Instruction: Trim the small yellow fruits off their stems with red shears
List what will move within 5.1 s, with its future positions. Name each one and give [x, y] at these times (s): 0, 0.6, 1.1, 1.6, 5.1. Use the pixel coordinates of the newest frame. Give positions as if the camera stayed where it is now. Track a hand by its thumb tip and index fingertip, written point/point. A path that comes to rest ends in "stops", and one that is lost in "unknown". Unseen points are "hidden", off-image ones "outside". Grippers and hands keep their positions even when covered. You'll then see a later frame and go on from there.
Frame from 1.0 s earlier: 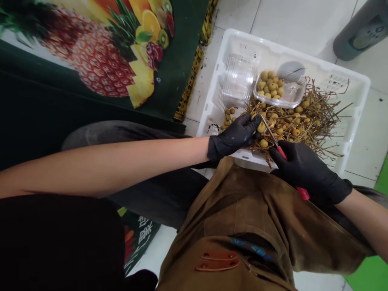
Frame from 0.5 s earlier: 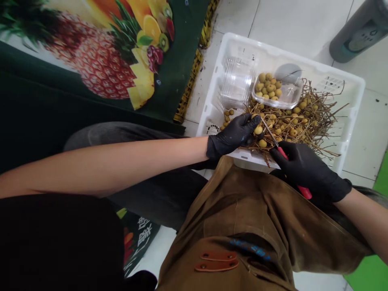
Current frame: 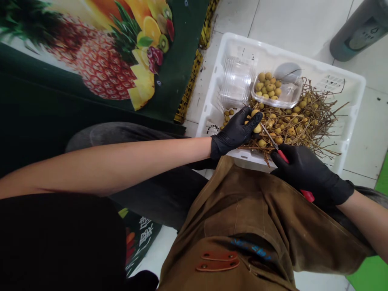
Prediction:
red-handled shears: [281, 154] [309, 141] [326, 131] hidden outside
handful of small yellow fruits: [256, 121] [260, 96] hidden hidden hidden
left hand: [271, 110]/[255, 122] [267, 92]/[260, 97] [281, 92]/[288, 88] [281, 96]/[286, 94] [267, 154]/[281, 112]
right hand: [274, 154]/[280, 163] [286, 137]/[301, 154] [306, 124]/[313, 139] unknown

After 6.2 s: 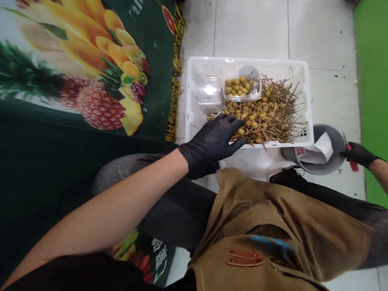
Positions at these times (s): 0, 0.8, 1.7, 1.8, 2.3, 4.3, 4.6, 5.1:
red-handled shears: [350, 154] [285, 176] [286, 114] [284, 117] [279, 127] [317, 91] [325, 98] [338, 94]
clear plastic tub of yellow fruits: [242, 87] [242, 87] [242, 87] [242, 87] [242, 87] [276, 86] [283, 95] [293, 86]
empty clear plastic tub: [209, 91] [209, 91] [209, 91] [209, 91] [209, 91] [210, 81] [220, 84] [244, 95]
grey waste bin: [318, 150] [253, 174] [245, 174] stops
left hand: [244, 138]/[245, 127] [227, 139]/[226, 125] [235, 119]/[232, 120] [233, 115]/[228, 119] [229, 110]/[225, 117] [218, 103]/[212, 88] [216, 89]/[209, 68] [237, 110]/[241, 109]
right hand: [337, 151]/[343, 150] [271, 169]/[273, 168] [270, 113]/[270, 115] unknown

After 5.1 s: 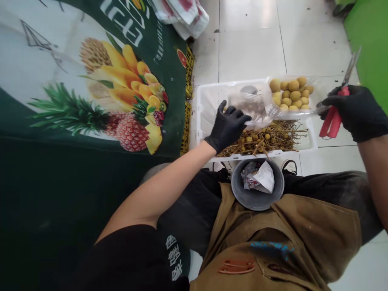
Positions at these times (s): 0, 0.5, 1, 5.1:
red-handled shears: [341, 97] [312, 109] [300, 118] [219, 84]
clear plastic tub of yellow fruits: [293, 95] [270, 109] [265, 113] hidden
empty clear plastic tub: [250, 109] [266, 120] [264, 124] hidden
left hand: [244, 123]/[248, 122] [253, 131]/[245, 121] [251, 116]/[248, 113] unknown
right hand: [323, 104]/[328, 99] [296, 115]/[300, 110] [284, 124]/[291, 115] [220, 89]/[218, 83]

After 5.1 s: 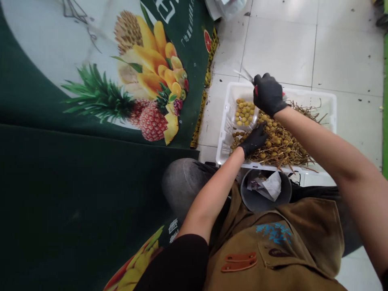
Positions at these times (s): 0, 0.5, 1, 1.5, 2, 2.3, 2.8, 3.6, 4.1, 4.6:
red-handled shears: [256, 87] [331, 145] [324, 148] [328, 147] [324, 144] [324, 147] [327, 155] [319, 166] [314, 164] [316, 168]
branch with yellow fruits: hidden hidden hidden hidden hidden [283, 141] [295, 137] [298, 133] [296, 132] [296, 129]
right hand: [256, 93]/[254, 86] [312, 141]/[321, 133] [307, 146]/[314, 142] [314, 141]/[317, 141] [313, 149]/[316, 143] [316, 155]/[315, 149] [324, 163]/[318, 144] [312, 174]/[310, 169] [301, 170]/[309, 171] [306, 173]/[309, 171]

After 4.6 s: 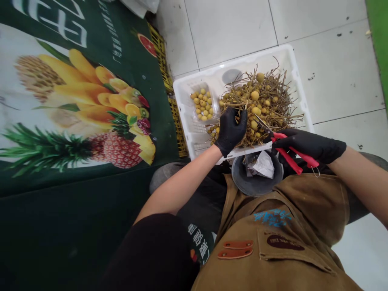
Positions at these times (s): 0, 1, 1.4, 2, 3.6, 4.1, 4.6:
red-handled shears: [278, 139] [272, 135] [278, 140] [276, 146] [274, 139] [271, 138] [267, 139]
branch with yellow fruits: [253, 103] [250, 101] [246, 100] [251, 102] [236, 92] [233, 90] [229, 87]
left hand: [244, 110]/[244, 112] [243, 111]/[242, 110] [238, 108]/[239, 105] [246, 117]/[246, 105] [228, 94]/[231, 104] unknown
right hand: [268, 148]/[273, 145] [260, 137]/[267, 140] [267, 151]/[275, 148] [267, 153]/[270, 155] [264, 151]/[273, 149] [270, 141]/[270, 144] [257, 140]/[262, 145]

